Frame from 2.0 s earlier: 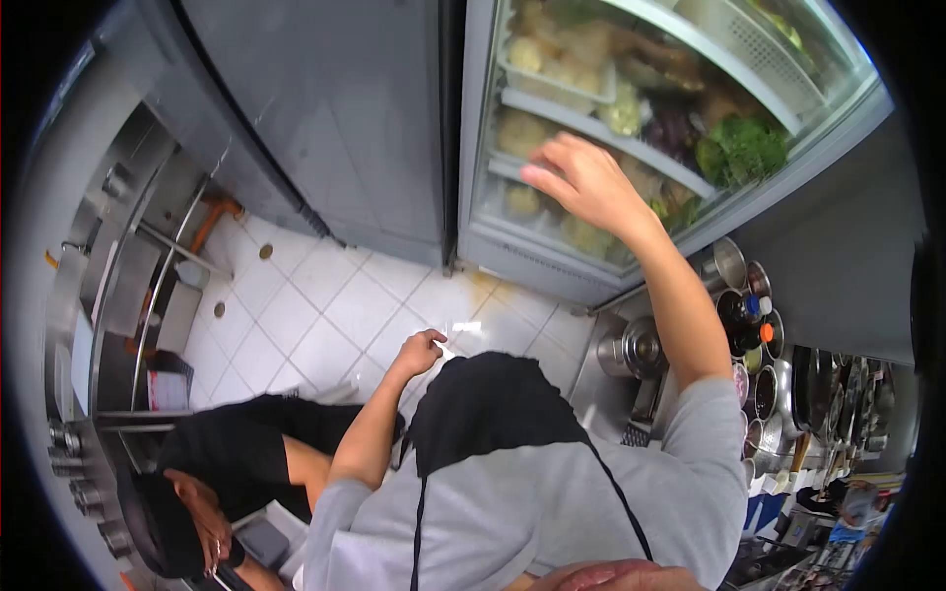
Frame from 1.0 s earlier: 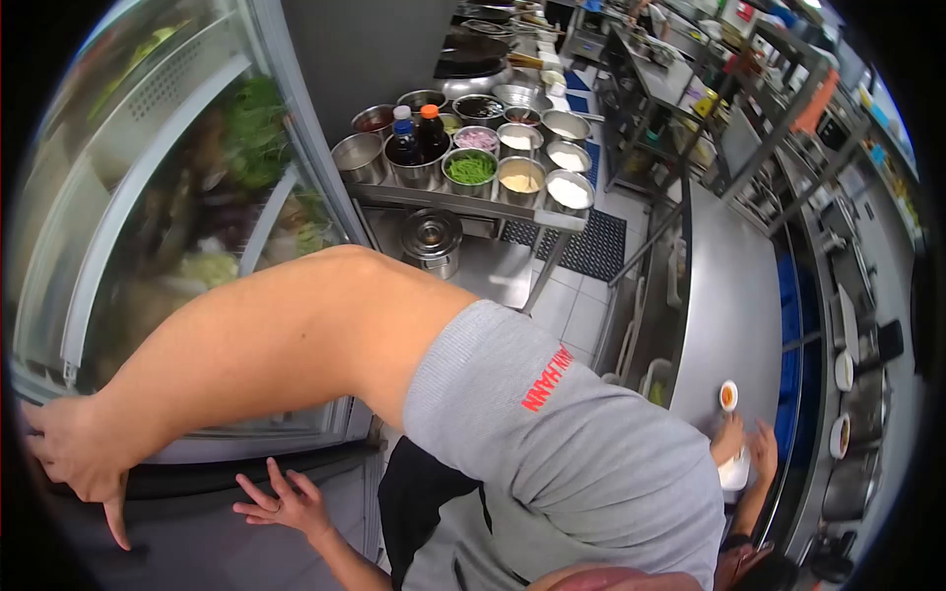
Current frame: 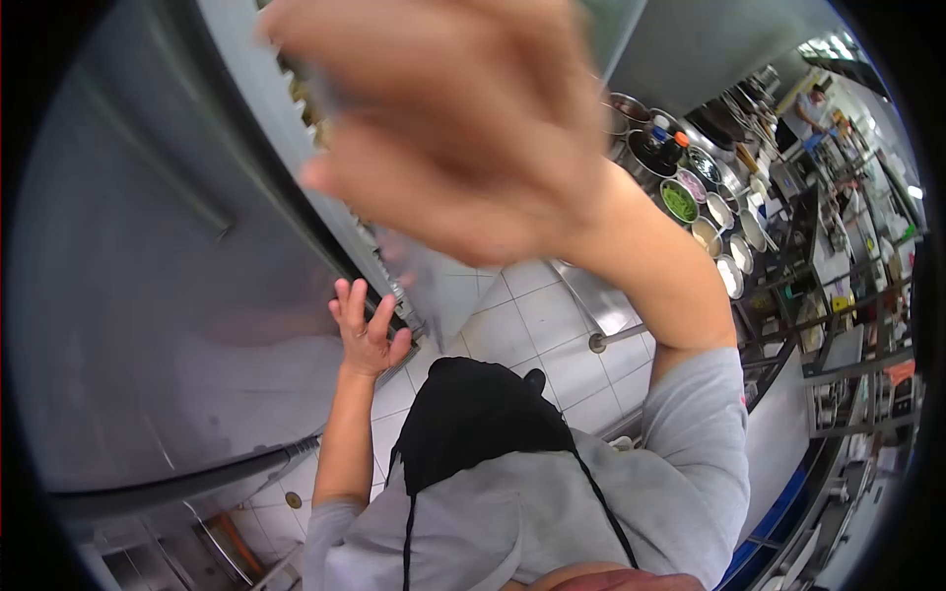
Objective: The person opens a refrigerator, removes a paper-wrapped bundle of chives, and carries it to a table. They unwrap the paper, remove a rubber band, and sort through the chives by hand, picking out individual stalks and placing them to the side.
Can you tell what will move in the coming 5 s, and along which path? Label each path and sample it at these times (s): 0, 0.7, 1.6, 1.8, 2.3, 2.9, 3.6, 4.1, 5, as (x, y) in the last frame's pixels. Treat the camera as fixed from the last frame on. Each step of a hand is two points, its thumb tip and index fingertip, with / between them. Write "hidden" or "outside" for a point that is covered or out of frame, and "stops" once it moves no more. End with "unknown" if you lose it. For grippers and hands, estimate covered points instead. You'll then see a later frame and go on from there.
glass refrigerator door: (458, 281) (703, 216) (675, 218) (678, 223) (688, 215) (699, 207) (688, 217) (692, 214) (715, 181)
paper-wrapped bundle of chives: (579, 37) (579, 37) (579, 37) (579, 37) (579, 37) (560, 29) (546, 19) (555, 26) (557, 29)
left hand: (406, 330)/(386, 294) (434, 355)/(432, 354) (423, 383)/(421, 383) (452, 358)/(449, 358) (534, 232)/(534, 229) (552, 10)/outside (534, 0)/outside outside outside
right hand: (322, 182)/(355, 130) (785, 320)/(867, 354) (826, 313)/(840, 310) (827, 306)/(841, 303) (821, 302)/(834, 307) (821, 317)/(832, 321) (820, 330)/(822, 331) (819, 332)/(824, 331) (825, 304)/(839, 306)

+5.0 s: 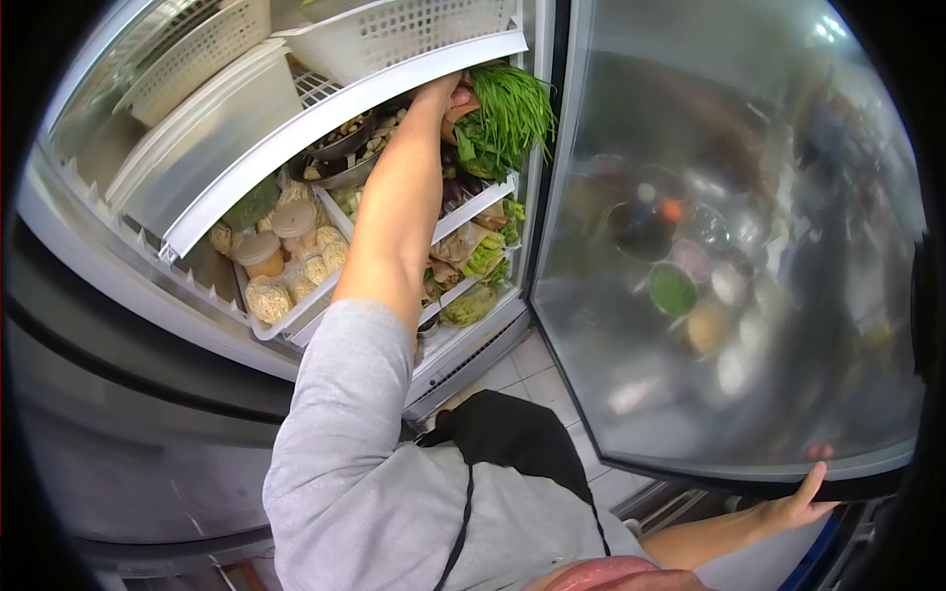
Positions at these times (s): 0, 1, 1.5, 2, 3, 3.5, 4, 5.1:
glass refrigerator door: (717, 259) (710, 283) (704, 275) (698, 244) stops
paper-wrapped bundle of chives: (491, 106) (506, 106) (511, 105) (493, 100) (499, 111) (486, 117) (485, 128) (473, 114)
left hand: (463, 59)/(464, 70) (471, 54)/(484, 65) (476, 61)/(473, 71) (481, 109)/(455, 96) (485, 145)/(471, 121) (476, 160)/(466, 138) (488, 137)/(468, 122) (475, 133)/(444, 112)
right hand: (824, 466)/(847, 456) (827, 463)/(848, 459) (829, 471)/(844, 455) (599, 231)/(600, 205) (425, 85)/(435, 68) (437, 91)/(451, 77) (394, 85)/(392, 67) (383, 82)/(374, 55)

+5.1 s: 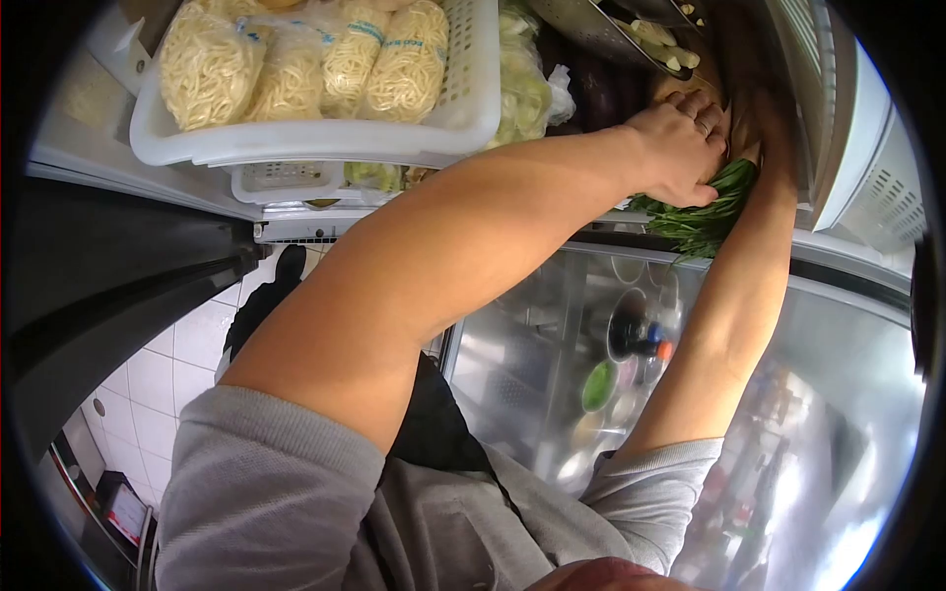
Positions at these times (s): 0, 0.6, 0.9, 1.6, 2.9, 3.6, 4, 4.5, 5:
paper-wrapped bundle of chives: (724, 170) (727, 170) (727, 176) (709, 222) (619, 362) (601, 409) (607, 402) (552, 360) (601, 417)
left hand: (710, 190)/(715, 126) (705, 190)/(712, 130) (699, 191)/(712, 132) (686, 190)/(701, 146) (611, 459)/(659, 360) (606, 509)/(684, 350) (643, 470)/(673, 315) (637, 289)/(643, 231) (663, 236)/(644, 214)
right hand: (739, 36)/(769, 19) (728, 41)/(769, 21) (710, 32)/(756, 8) (729, 135)/(765, 100) (517, 374)/(603, 375) (507, 420)/(606, 403) (498, 444)/(605, 435) (501, 488)/(605, 450) (601, 490)/(607, 468)

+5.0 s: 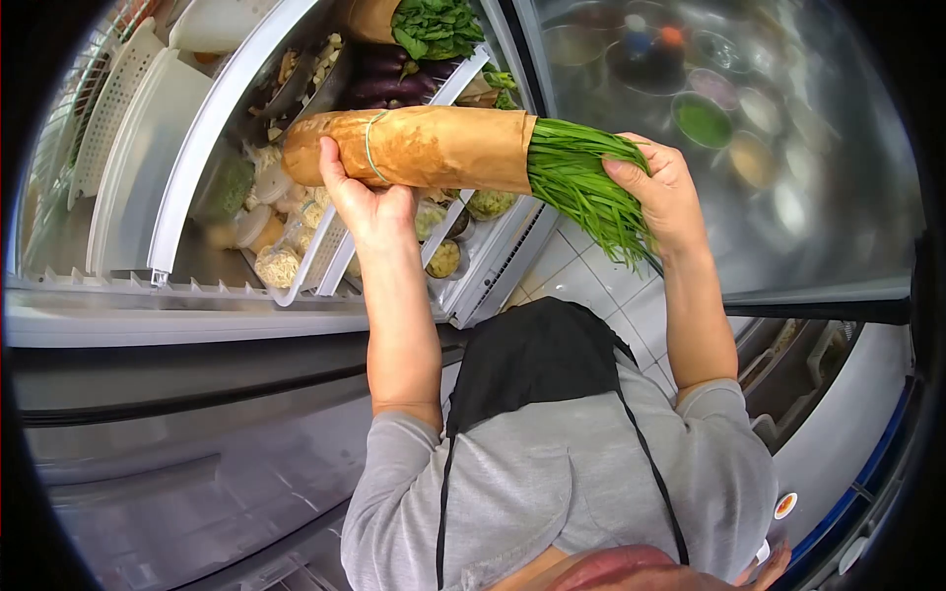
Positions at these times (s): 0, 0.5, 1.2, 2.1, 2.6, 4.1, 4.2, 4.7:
paper-wrapped bundle of chives: (466, 151) (444, 153) (434, 172) (529, 200) (545, 204) (582, 170) stops
left hand: (320, 140)/(351, 120) (317, 157)/(351, 108) (363, 152)/(372, 120) (547, 266)/(505, 154) (559, 252)/(517, 157) (551, 141)/(537, 113) (542, 130)/(531, 108) (505, 110)/(510, 95)
right hand: (606, 164)/(590, 147) (596, 213)/(603, 126) (544, 254)/(557, 158) (522, 223)/(526, 179) (542, 209)/(550, 168) (616, 260)/(639, 172) (616, 263)/(640, 176) (620, 254)/(644, 168)

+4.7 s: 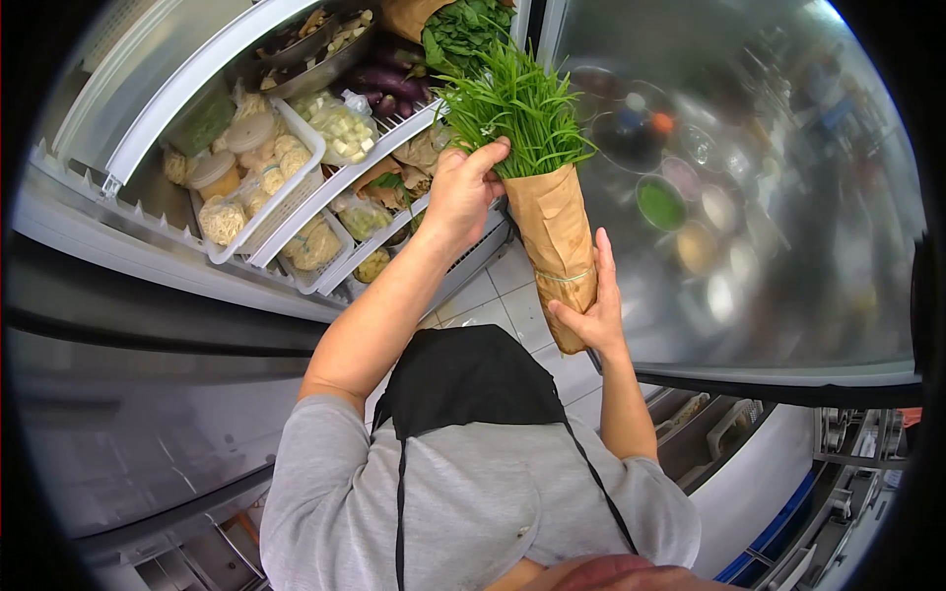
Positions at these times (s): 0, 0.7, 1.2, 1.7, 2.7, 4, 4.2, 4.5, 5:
glass refrigerator door: (717, 207) (717, 207) (717, 207) (717, 207) (717, 207) (717, 207) (717, 207) (717, 207) (682, 265)
paper-wrapped bundle of chives: (548, 214) (543, 185) (544, 183) (541, 204) (550, 252) (543, 186) (435, 170) (302, 230) (182, 358)
left hand: (503, 142)/(511, 130) (550, 204)/(555, 182) (523, 169)/(545, 157) (524, 156)/(552, 167) (537, 190)/(566, 207) (574, 223)/(560, 190) (481, 219)/(453, 175) (371, 276)/(335, 240) (272, 417)/(236, 337)
right hand: (557, 302)/(602, 231) (556, 268)/(596, 191) (591, 255)/(598, 198) (618, 277)/(629, 233) (621, 269)/(615, 263) (642, 289)/(637, 274) (748, 344)/(753, 329) (834, 415)/(844, 416) (780, 449)/(788, 425)

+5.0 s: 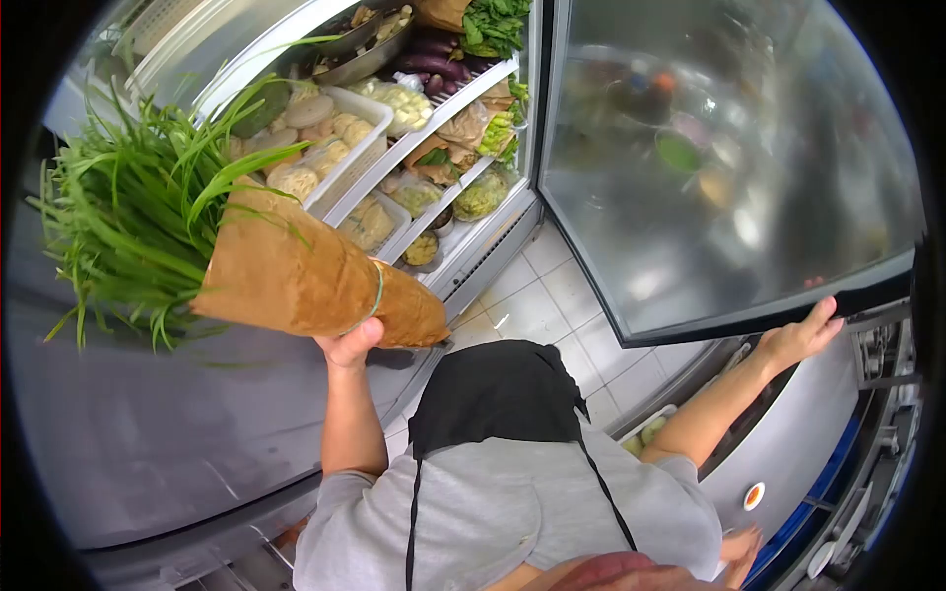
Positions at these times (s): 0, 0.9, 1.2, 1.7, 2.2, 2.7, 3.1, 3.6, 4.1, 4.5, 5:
glass refrigerator door: (709, 170) (416, 52) (422, 91) (422, 91) (422, 91) (422, 91) (422, 91) (422, 91) (422, 91) hidden hidden
paper-wrapped bundle of chives: (273, 273) (244, 491) (291, 456) (605, 193) (803, 220) (814, 230) (822, 218) (838, 270) (848, 332) (855, 362) (856, 357)
left hand: (377, 325)/(335, 253) (280, 535)/(244, 451) (352, 509)/(323, 414) (629, 306)/(630, 191) (792, 282)/(786, 228) (690, 272)/(717, 250) (654, 224)/(673, 211) (664, 217)/(681, 209) (835, 281)/(844, 280) (860, 330)/(863, 332) (856, 343)/(852, 350)
right hand: (831, 301)/(831, 287) (371, 381)/(376, 345) (480, 351)/(489, 347) (661, 331)/(663, 351) (733, 292)/(770, 251) (772, 258)/(784, 242) (787, 248)/(794, 235) (810, 282)/(816, 279) (834, 330)/(832, 331) (849, 352)/(844, 360) (853, 356)/(844, 360)

